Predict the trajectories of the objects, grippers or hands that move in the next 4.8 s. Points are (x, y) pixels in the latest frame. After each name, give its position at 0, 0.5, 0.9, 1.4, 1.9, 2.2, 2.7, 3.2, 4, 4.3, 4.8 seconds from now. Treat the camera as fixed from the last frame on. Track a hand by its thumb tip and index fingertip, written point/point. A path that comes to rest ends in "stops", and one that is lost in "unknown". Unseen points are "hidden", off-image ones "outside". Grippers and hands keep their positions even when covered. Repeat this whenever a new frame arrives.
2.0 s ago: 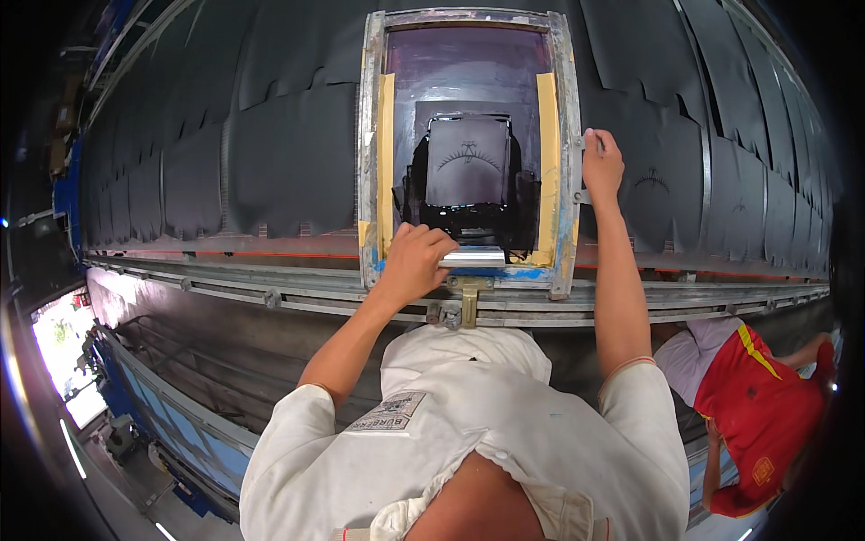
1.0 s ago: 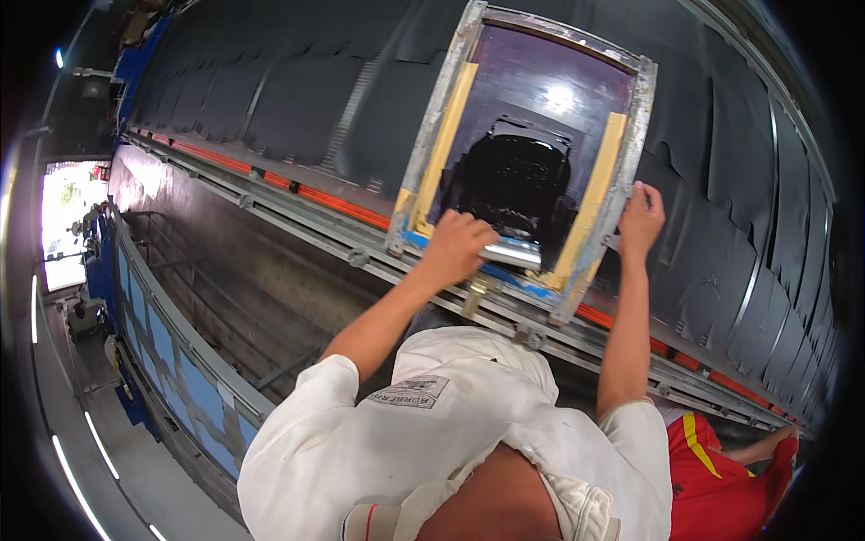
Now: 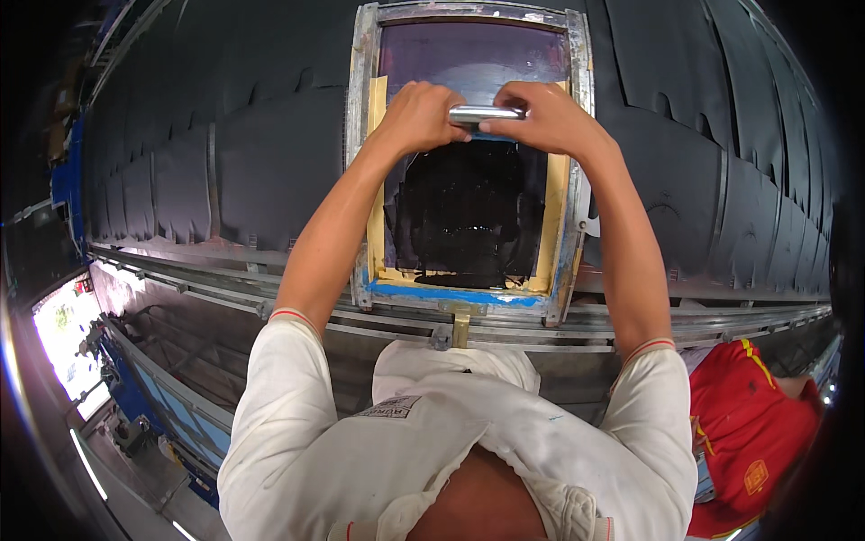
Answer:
metal screen printing frame: (470, 160) (470, 160) (470, 160) (470, 160) (473, 157) (475, 154) (336, 151) (311, 145) (355, 91) (357, 86) (324, 150)
metal squeegee with blue blade: (476, 116) (472, 201) (478, 117) (475, 202) (476, 139) (476, 190) (312, 238) (289, 231) (268, 232) (268, 233) (309, 216)
left hand: (463, 136)/(457, 120) (461, 212)/(458, 199) (467, 136)/(461, 120) (460, 211)/(458, 201) (456, 150)/(458, 141) (448, 198)/(469, 181) (298, 246)/(301, 229) (287, 246)/(286, 219) (269, 231)/(274, 216) (267, 228)/(272, 216) (297, 225)/(296, 210)
right hand: (497, 123)/(504, 107) (493, 214)/(497, 195) (496, 138)/(503, 119) (491, 216)/(497, 196) (605, 149)/(609, 153) (607, 150)/(607, 153) (441, 126)/(447, 127) (387, 131)/(406, 128) (380, 126)/(387, 135) (381, 123)/(397, 111) (428, 109)/(438, 109)

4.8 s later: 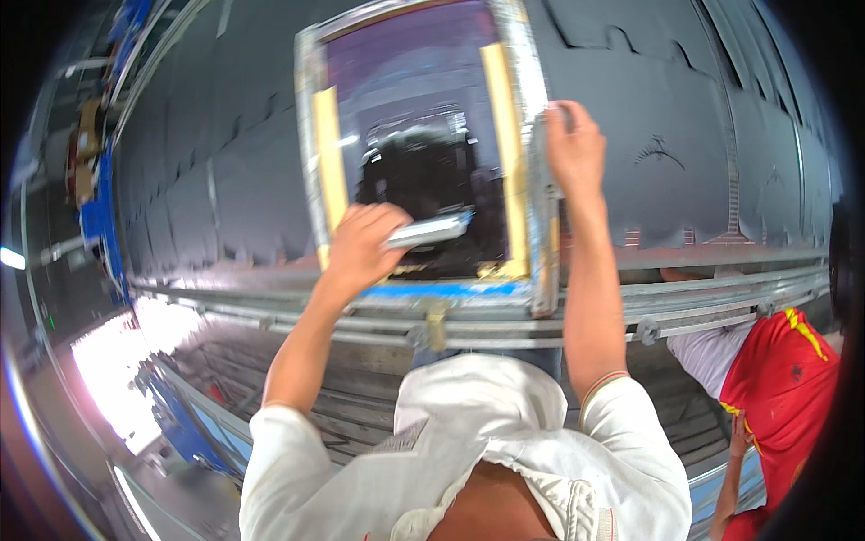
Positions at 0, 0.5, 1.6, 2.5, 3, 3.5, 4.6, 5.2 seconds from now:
metal screen printing frame: (426, 156) (433, 147) (420, 146) (420, 146) (434, 149) (423, 145) (406, 149) (406, 149)
metal squeegee with blue blade: (419, 233) (431, 269) (432, 217) (433, 216) (416, 136) (416, 252) (412, 116) (435, 215)
left hand: (403, 244)/(404, 227) (410, 279)/(415, 264) (422, 226)/(412, 219) (417, 223)/(413, 216) (401, 150)/(397, 141) (400, 263)/(407, 244) (405, 137)/(395, 125) (419, 228)/(413, 220)
right hand: (550, 107)/(552, 107) (560, 102)/(564, 104) (456, 223)/(453, 203) (455, 227)/(451, 197) (560, 113)/(564, 116) (559, 84)/(562, 89) (422, 119)/(431, 107) (455, 225)/(458, 211)

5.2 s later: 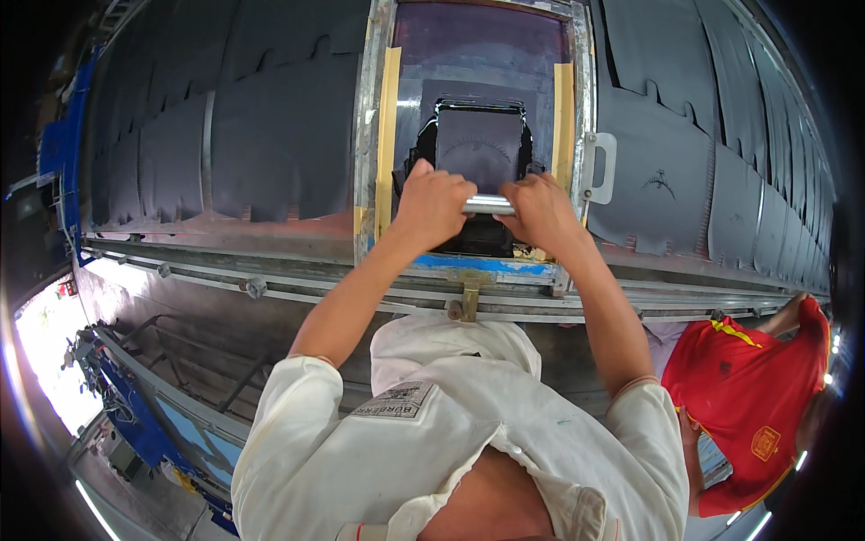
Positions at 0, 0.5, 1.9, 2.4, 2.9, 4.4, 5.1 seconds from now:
metal screen printing frame: (477, 133) (477, 133) (382, 123) (263, 139) (222, 132) (222, 132) (287, 121)
metal squeegee with blue blade: (484, 204) (487, 99) (399, 214) (288, 240) (287, 133) (307, 179) (297, 176)
left hand: (464, 214)/(463, 205) (476, 113)/(474, 102) (378, 220)/(389, 206) (279, 250)/(279, 238) (280, 142)/(275, 130) (299, 188)/(295, 178) (281, 186)/(287, 174)
right hand: (501, 218)/(508, 205) (506, 118)/(510, 101) (540, 111)/(535, 117) (413, 97)/(419, 102) (365, 95)/(385, 85) (318, 191)/(324, 172) (430, 88)/(440, 96)

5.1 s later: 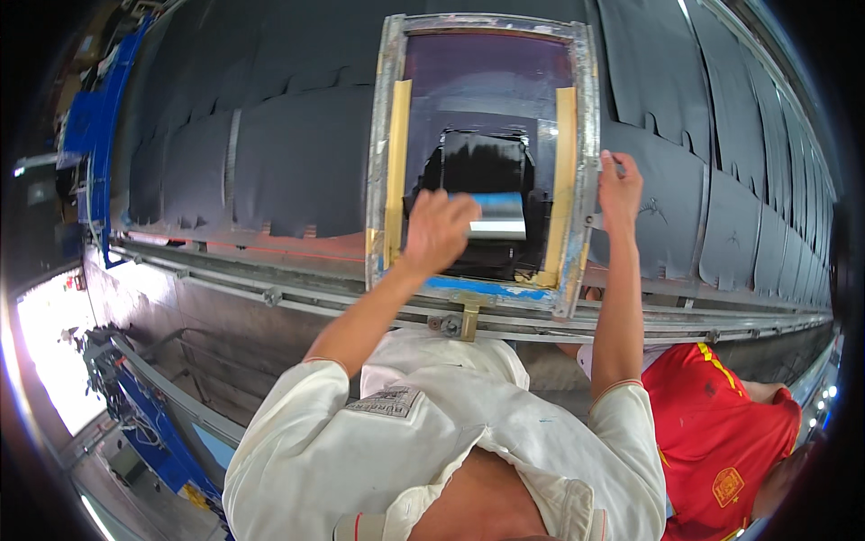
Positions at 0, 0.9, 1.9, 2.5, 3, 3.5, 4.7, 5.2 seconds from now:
metal screen printing frame: (482, 156) (316, 148) (321, 142) (321, 142) (327, 148) (320, 141) (201, 156) (201, 156)
metal squeegee with blue blade: (484, 216) (311, 202) (327, 154) (325, 168) (320, 137) (294, 218) (204, 161) (211, 169)
left hand: (457, 223)/(474, 212) (309, 208)/(305, 199) (320, 171)/(314, 159) (318, 180)/(309, 169) (313, 150)/(310, 140) (282, 225)/(285, 212) (202, 169)/(199, 160) (207, 178)/(205, 171)
right hand: (603, 153)/(602, 159) (426, 122)/(437, 124) (338, 172)/(349, 156) (339, 181)/(347, 165) (439, 123)/(456, 121) (422, 102)/(430, 109) (229, 134)/(241, 121) (217, 177)/(221, 164)

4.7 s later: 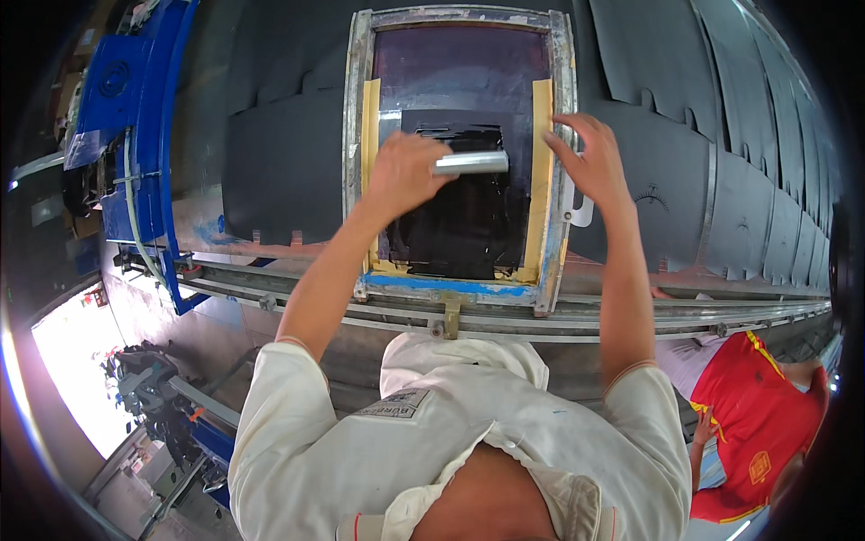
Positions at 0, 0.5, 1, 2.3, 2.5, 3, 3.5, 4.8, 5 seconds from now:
metal screen printing frame: (458, 156) (458, 156) (458, 156) (465, 149) (412, 139) (301, 152) (280, 164) stops
metal squeegee with blue blade: (461, 164) (465, 175) (467, 112) (459, 227) (399, 235) (277, 215) (282, 163) (288, 141) (286, 208)
left hand: (451, 174)/(448, 159) (459, 189)/(449, 176) (460, 130)/(450, 115) (432, 234)/(451, 218) (381, 243)/(388, 227) (275, 222)/(271, 214) (276, 177)/(272, 166) (282, 160)/(277, 148) (280, 215)/(273, 205)
right hand: (548, 140)/(558, 126) (480, 189)/(488, 172) (481, 133)/(490, 115) (598, 131)/(598, 136) (542, 121)/(543, 126) (389, 116)/(402, 115) (300, 134)/(322, 117) (301, 157)/(307, 142) (299, 217)/(302, 199)

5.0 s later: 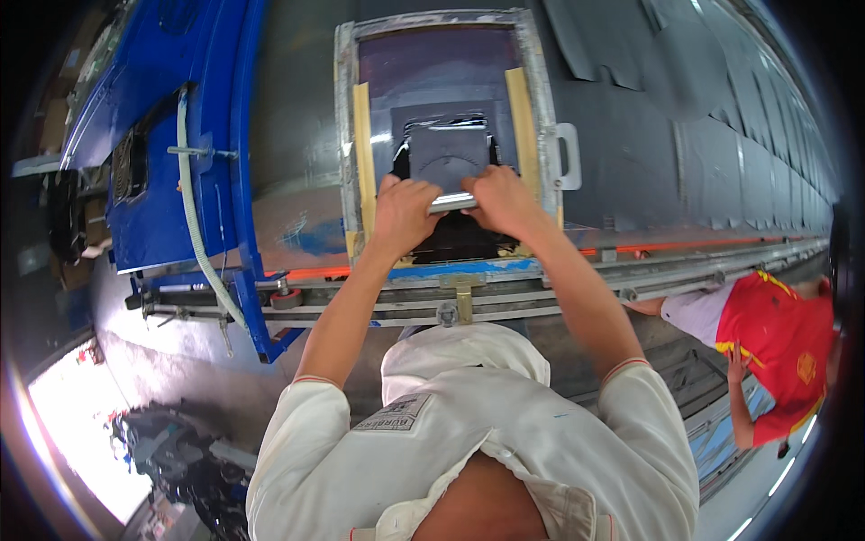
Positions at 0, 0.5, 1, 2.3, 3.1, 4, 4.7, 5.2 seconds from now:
metal screen printing frame: (446, 149) (447, 145) (438, 140) (460, 115) (199, 392) (126, 339) (98, 234) (88, 150)
metal squeegee with blue blade: (450, 203) (443, 212) (443, 125) (389, 168) (220, 440) (133, 378) (90, 270) (80, 184)
left hand: (443, 211)/(436, 199) (426, 224)/(431, 208) (434, 142)/(430, 128) (355, 178)/(355, 176) (223, 455)/(230, 443) (127, 373)/(129, 369) (87, 274)/(90, 270) (75, 187)/(80, 183)
right hand: (467, 212)/(470, 192) (552, 121)/(560, 114) (552, 119)/(551, 116) (584, 106)/(583, 105) (184, 345)/(187, 337) (116, 319)/(118, 306) (98, 226)/(101, 216) (88, 138)/(92, 127)

